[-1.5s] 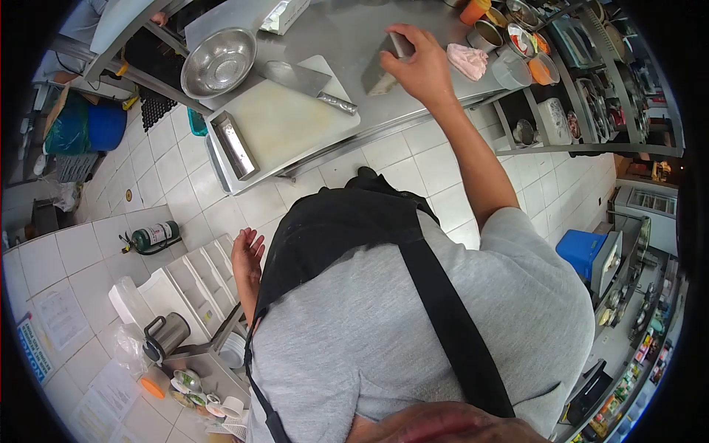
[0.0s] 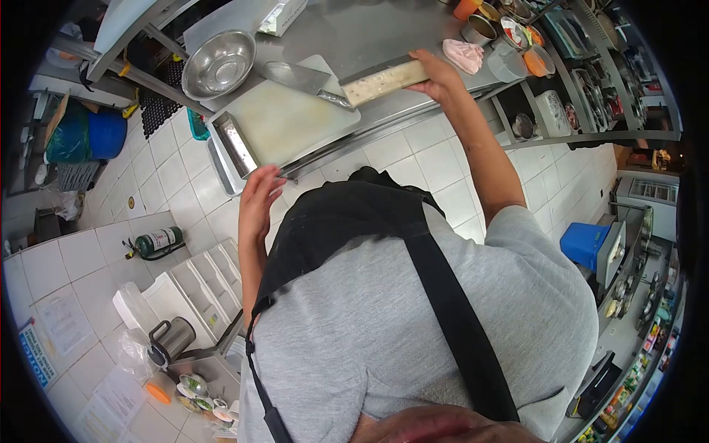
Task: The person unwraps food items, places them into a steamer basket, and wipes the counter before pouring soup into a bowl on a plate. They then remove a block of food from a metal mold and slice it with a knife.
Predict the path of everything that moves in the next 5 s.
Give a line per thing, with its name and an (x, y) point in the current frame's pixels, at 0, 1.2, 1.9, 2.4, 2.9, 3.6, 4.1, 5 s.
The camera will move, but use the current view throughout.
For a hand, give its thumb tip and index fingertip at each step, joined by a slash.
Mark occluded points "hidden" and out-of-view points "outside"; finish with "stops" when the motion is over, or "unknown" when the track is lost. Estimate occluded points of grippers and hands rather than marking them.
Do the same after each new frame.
rectangular metal mold: (385, 82) (293, 123) (253, 117) (261, 132) (279, 131) (265, 134) (259, 120) (287, 138)
pale rectangular food block: (385, 83) hidden hidden (261, 125) (292, 135) (286, 132) (281, 131) (287, 138)
left hand: (269, 173)/(273, 166) (315, 131)/(296, 110) (280, 114)/(261, 86) (279, 128)/(266, 112) (270, 181)/(251, 107) (291, 143)/(277, 129) (273, 122)/(265, 109) (286, 136)/(286, 122)
right hand: (411, 50)/(416, 50) (296, 134)/(270, 107) (250, 122)/(220, 91) (278, 127)/(267, 88) (299, 88)/(294, 93) (278, 153)/(253, 125) (235, 113)/(220, 95) (328, 112)/(323, 90)

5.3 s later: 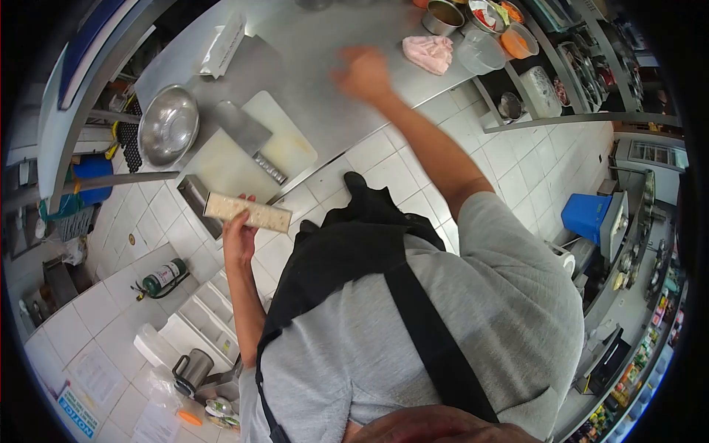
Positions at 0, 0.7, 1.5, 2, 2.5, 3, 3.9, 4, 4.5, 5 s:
rectangular metal mold: (248, 213) (244, 203) (234, 194) (232, 196) (234, 207) (215, 148) (246, 155) (247, 155) (250, 155) (245, 161)
pale rectangular food block: (248, 213) (244, 203) (235, 194) (237, 207) (236, 218) hidden hidden hidden hidden hidden
steel cleaver: (249, 135) (249, 135) (249, 135) (243, 134) (298, 90) (317, 80) stops
pink cloth: (429, 53) (322, 101) (369, 88) stops
left hand: (246, 212)/(243, 195) (240, 200)/(237, 188) (228, 192)/(229, 178) (179, 203)/(203, 178) (202, 202)/(210, 191) (170, 161)/(180, 121) (238, 152)/(221, 157) (233, 149)/(218, 156) (220, 146)/(219, 157) (212, 157)/(217, 165)
right hand: (335, 73)/(344, 52) (322, 114)/(311, 100) (284, 144)/(283, 135) (257, 165)/(264, 144) (326, 123)/(318, 104) (262, 163)/(243, 143) (280, 161)/(260, 136) (279, 157)/(259, 133) (279, 163)/(262, 136) (274, 161)/(251, 138)

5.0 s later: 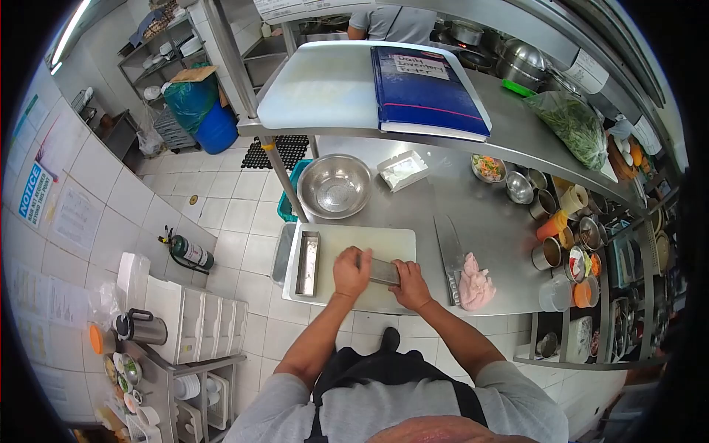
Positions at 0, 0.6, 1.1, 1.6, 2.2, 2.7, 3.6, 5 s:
rectangular metal mold: (380, 271) (376, 268) (373, 267) (371, 271) (381, 272) (377, 272) (383, 260) (512, 269)
left hand: (369, 250)/(362, 256) (365, 244)/(360, 259) (359, 249)/(359, 256) (351, 251)/(357, 258) (369, 252)/(366, 264) (362, 248)/(362, 258) (369, 236)/(371, 245) (381, 277)/(376, 239)
right hand: (392, 287)/(394, 260) (392, 291)/(393, 265) (393, 288)/(390, 263) (397, 282)/(393, 258) (402, 286)/(399, 263) (398, 286)/(396, 262) (401, 278)/(402, 253) (550, 248)/(559, 225)

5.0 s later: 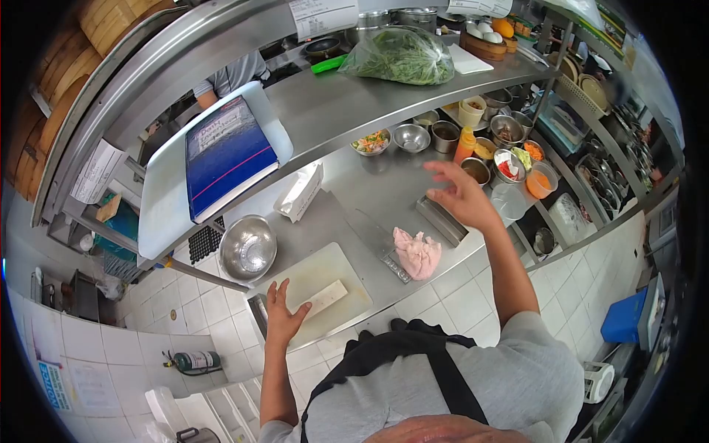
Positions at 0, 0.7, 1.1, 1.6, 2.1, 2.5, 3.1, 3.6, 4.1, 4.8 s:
steel cleaver: (378, 239) (378, 239) (378, 239) (378, 239) (378, 239) (378, 239) (378, 239) (378, 239) (371, 235) (321, 300)
left hand: (310, 308)/(287, 281) (344, 322)/(332, 311) (356, 320)/(345, 311) (355, 319)/(345, 309) (356, 317)/(348, 308) (361, 310)/(351, 301) (384, 301)/(371, 292) (311, 322)/(302, 316) (302, 323)/(291, 300) (298, 328)/(290, 299)
right hand: (435, 194)/(431, 166) (368, 110)/(336, 49) (361, 100)/(325, 43) (356, 101)/(323, 43) (361, 101)/(327, 41) (470, 43)/(442, 26) (481, 34)/(450, 20) (440, 245)/(442, 243) (386, 262)/(382, 248) (344, 329)/(344, 317)

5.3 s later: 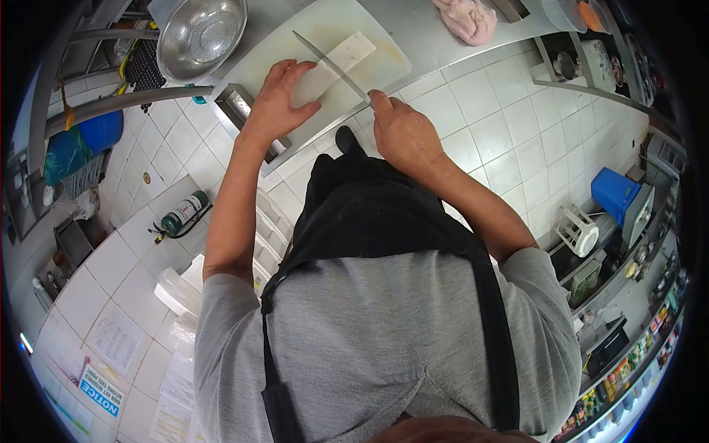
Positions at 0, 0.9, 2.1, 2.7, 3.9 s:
steel cleaver: (331, 66) (329, 70) (313, 87) (313, 93) (303, 109)
left hand: (314, 105)/(312, 65) (258, 106)/(244, 79) (310, 110)/(295, 81) (307, 110)/(296, 84) (299, 122)/(288, 103)
right hand: (381, 118)/(378, 98) (382, 122)/(378, 102) (373, 135)/(371, 120) (371, 141)/(369, 129) (365, 158)/(361, 141)

